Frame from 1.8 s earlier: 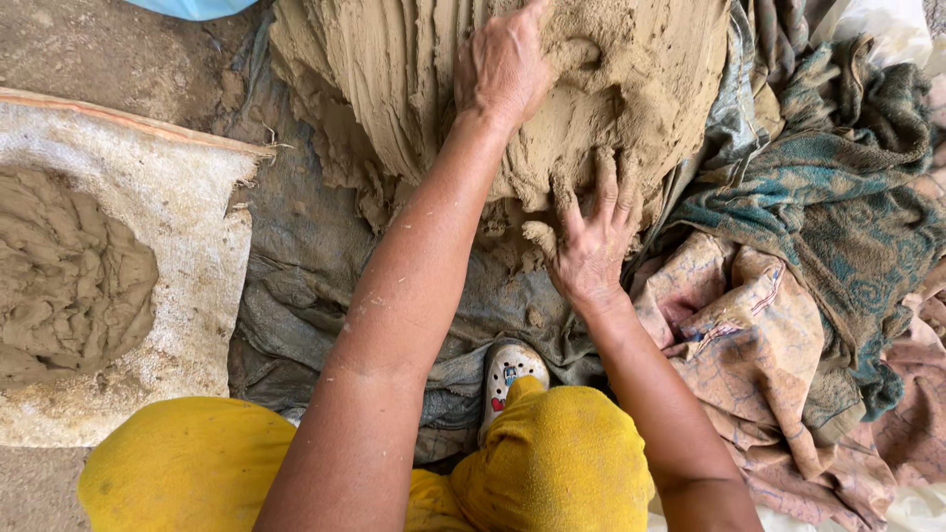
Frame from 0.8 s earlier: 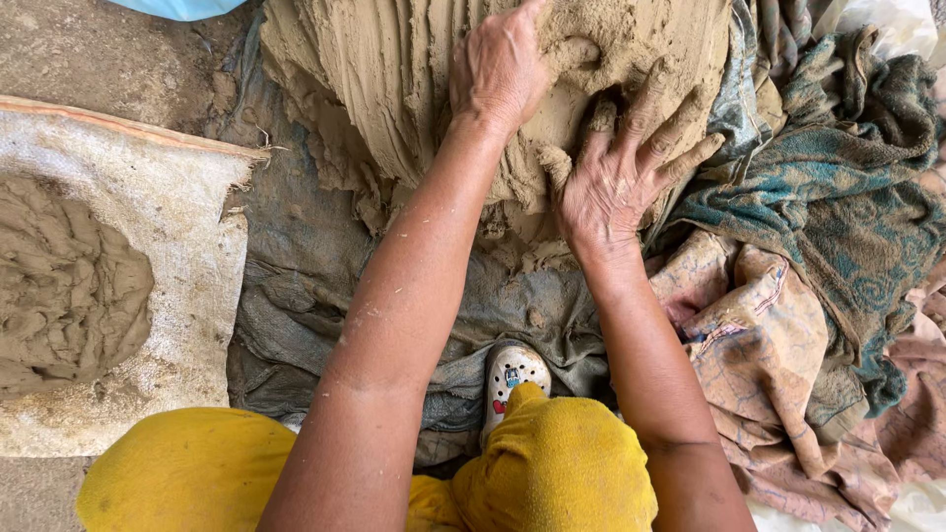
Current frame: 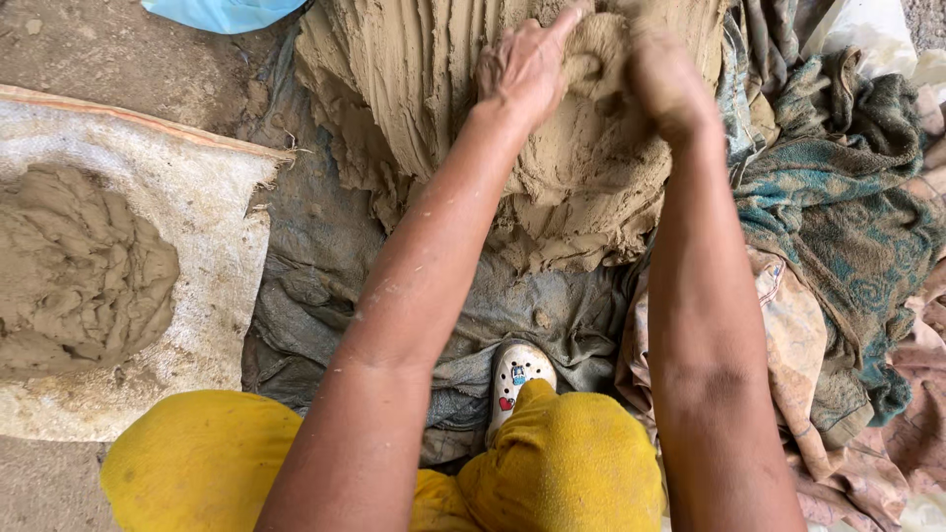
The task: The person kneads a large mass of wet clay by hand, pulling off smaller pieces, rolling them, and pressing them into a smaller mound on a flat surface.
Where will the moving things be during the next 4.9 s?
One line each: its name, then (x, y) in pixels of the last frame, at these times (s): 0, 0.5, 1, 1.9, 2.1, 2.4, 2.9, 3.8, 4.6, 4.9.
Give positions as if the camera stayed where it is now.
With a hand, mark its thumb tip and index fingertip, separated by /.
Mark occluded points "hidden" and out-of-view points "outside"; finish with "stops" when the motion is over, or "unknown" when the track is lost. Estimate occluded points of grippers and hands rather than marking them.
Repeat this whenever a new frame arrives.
large lump of wet clay: (603, 62) (578, 116) (585, 101) (564, 241) (589, 235) (566, 128) (543, 175) (587, 60) (578, 61) (577, 57)
left hand: (574, 63)/(572, 8) (556, 123)/(561, 85) (571, 121)/(561, 66) (518, 229)/(477, 201) (572, 180)/(551, 177) (582, 238)/(619, 171) (542, 241)/(478, 134) (486, 83)/outside (488, 51)/outside (485, 52)/outside
right hand: (651, 7)/(657, 7) (580, 155)/(601, 99) (615, 109)/(626, 83) (584, 255)/(615, 233) (579, 290)/(615, 258) (630, 216)/(649, 185) (540, 214)/(612, 141) (615, 163)/(647, 140) (565, 170)/(551, 137) (584, 190)/(567, 174)

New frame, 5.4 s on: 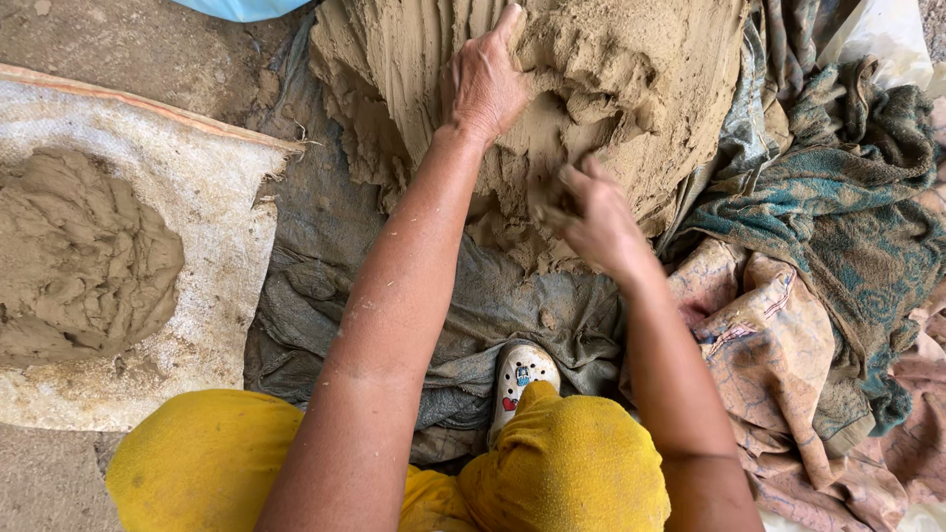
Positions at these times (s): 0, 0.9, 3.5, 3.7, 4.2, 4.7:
large lump of wet clay: (594, 66) (580, 107) (609, 44) (591, 134) (594, 87) (562, 147)
left hand: (503, 61)/outside (556, 159)/(501, 56) (558, 67)/outside (554, 177)/(564, 83) (554, 37)/(565, 39) (574, 223)/(522, 163)
right hand: (563, 206)/(569, 192) (606, 134)/(647, 57) (635, 71)/(644, 30) (593, 197)/(638, 126) (626, 98)/(628, 46) (612, 120)/(621, 125)

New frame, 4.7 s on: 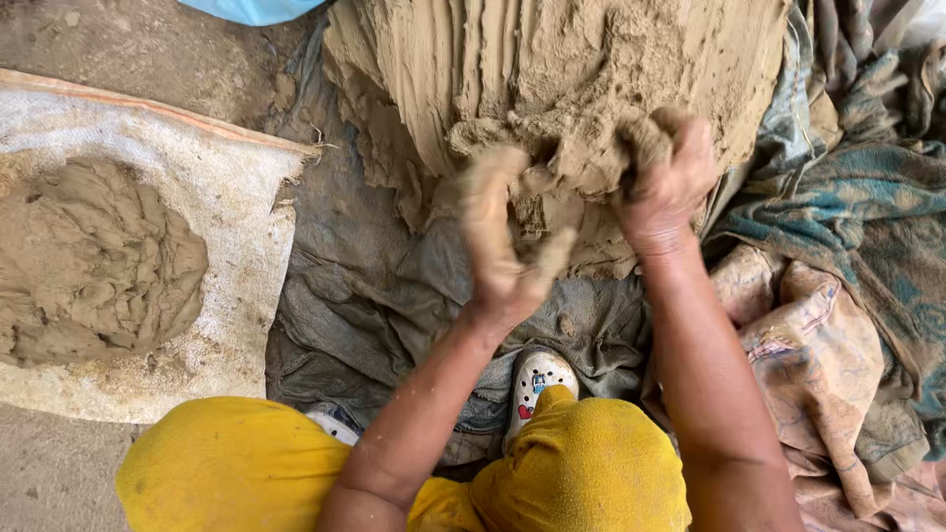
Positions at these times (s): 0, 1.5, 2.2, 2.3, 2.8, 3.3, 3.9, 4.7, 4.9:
large lump of wet clay: (576, 140) (607, 75) (621, 58) (620, 56) (590, 69) (595, 56) (621, 49) (608, 54) (596, 86)
left hand: (584, 227)/(526, 163) (538, 155)/(484, 24) (519, 37)/(533, 26) (526, 45)/outside (471, 91)/(478, 31) (461, 64)/outside (532, 50)/outside (545, 68)/outside (530, 120)/(538, 30)
right hand: (633, 110)/(642, 115) (693, 72)/(688, 19) (608, 155)/(704, 103) (622, 140)/(705, 73) (658, 69)/(684, 25) (662, 80)/(731, 32) (673, 77)/(701, 33) (653, 115)/(694, 26) (636, 154)/(643, 100)

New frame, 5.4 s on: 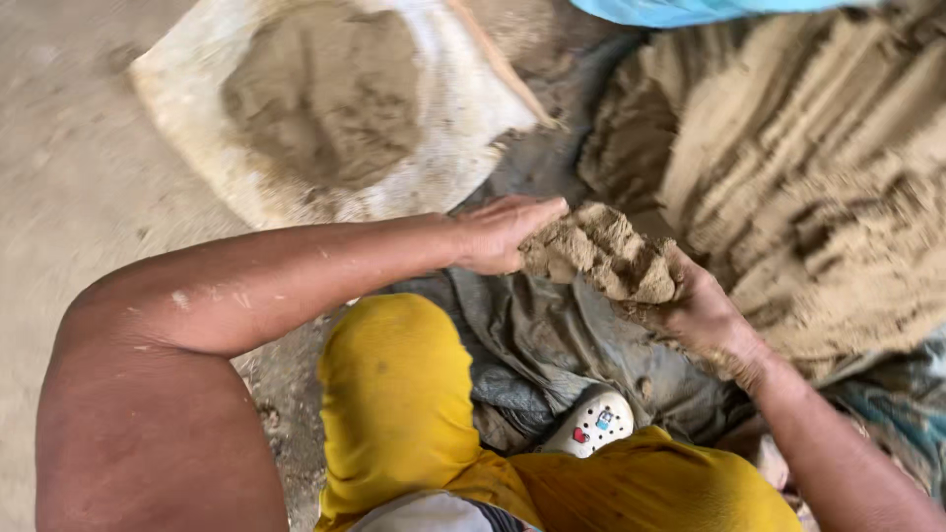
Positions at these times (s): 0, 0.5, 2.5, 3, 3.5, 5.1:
rounded lump of wet clay: hidden hidden hidden outside (940, 202) (938, 211)
left hand: (511, 250)/(560, 205) outside (333, 88)/(330, 29) (924, 161)/(928, 123) unknown
right hand: (652, 315)/(653, 240) outside unknown

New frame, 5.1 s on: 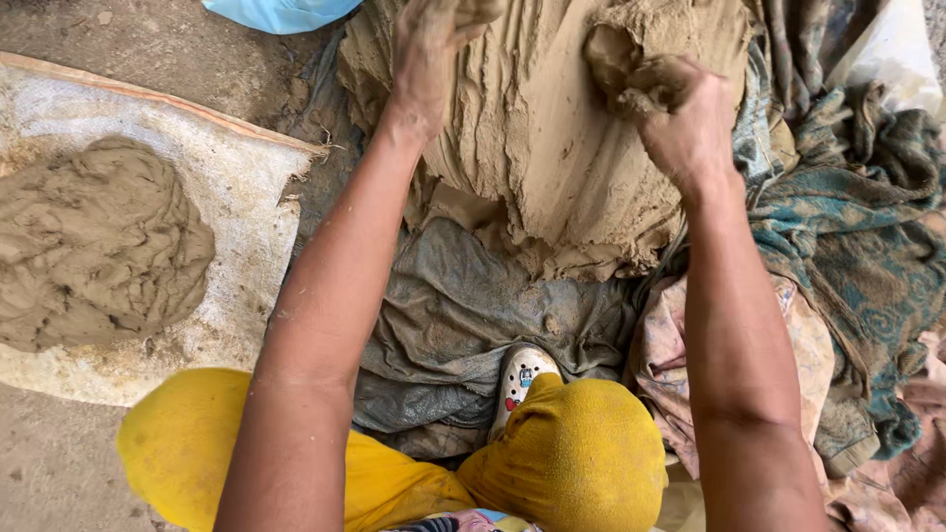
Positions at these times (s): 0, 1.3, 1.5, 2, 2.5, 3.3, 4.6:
small handful of wet clay: hidden (487, 192) (486, 246) (813, 97) hidden hidden hidden
right hand: (607, 106)/(608, 92) (514, 228)/(514, 171) (518, 271)/(497, 235) (736, 79)/(706, 63) (662, 97)/(661, 104) (511, 236)/(491, 242) (500, 144)/(497, 150)

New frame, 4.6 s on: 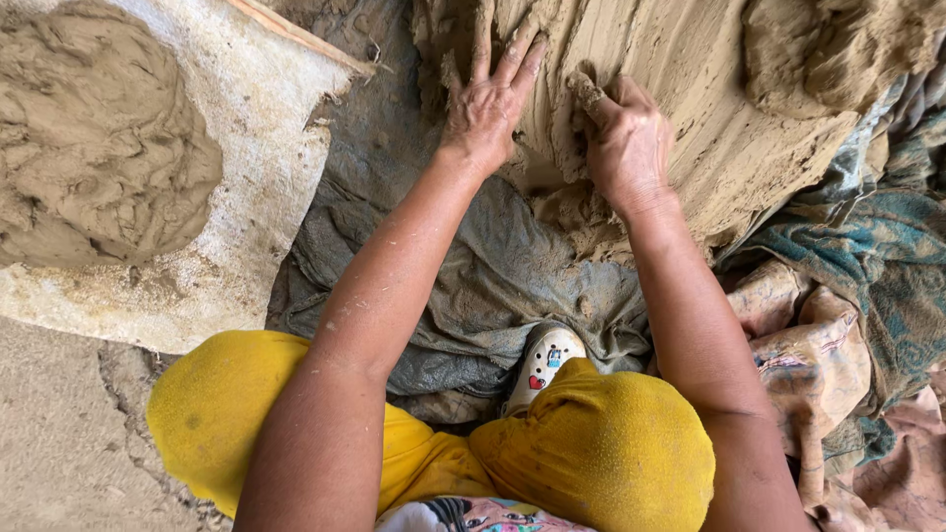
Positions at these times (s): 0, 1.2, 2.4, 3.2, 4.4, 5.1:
right hand: (597, 107)/(592, 113) (595, 188)/(587, 178) (582, 167)/(591, 151) (579, 164)/(580, 164) (576, 179)/(564, 137) (563, 195)/(567, 162)

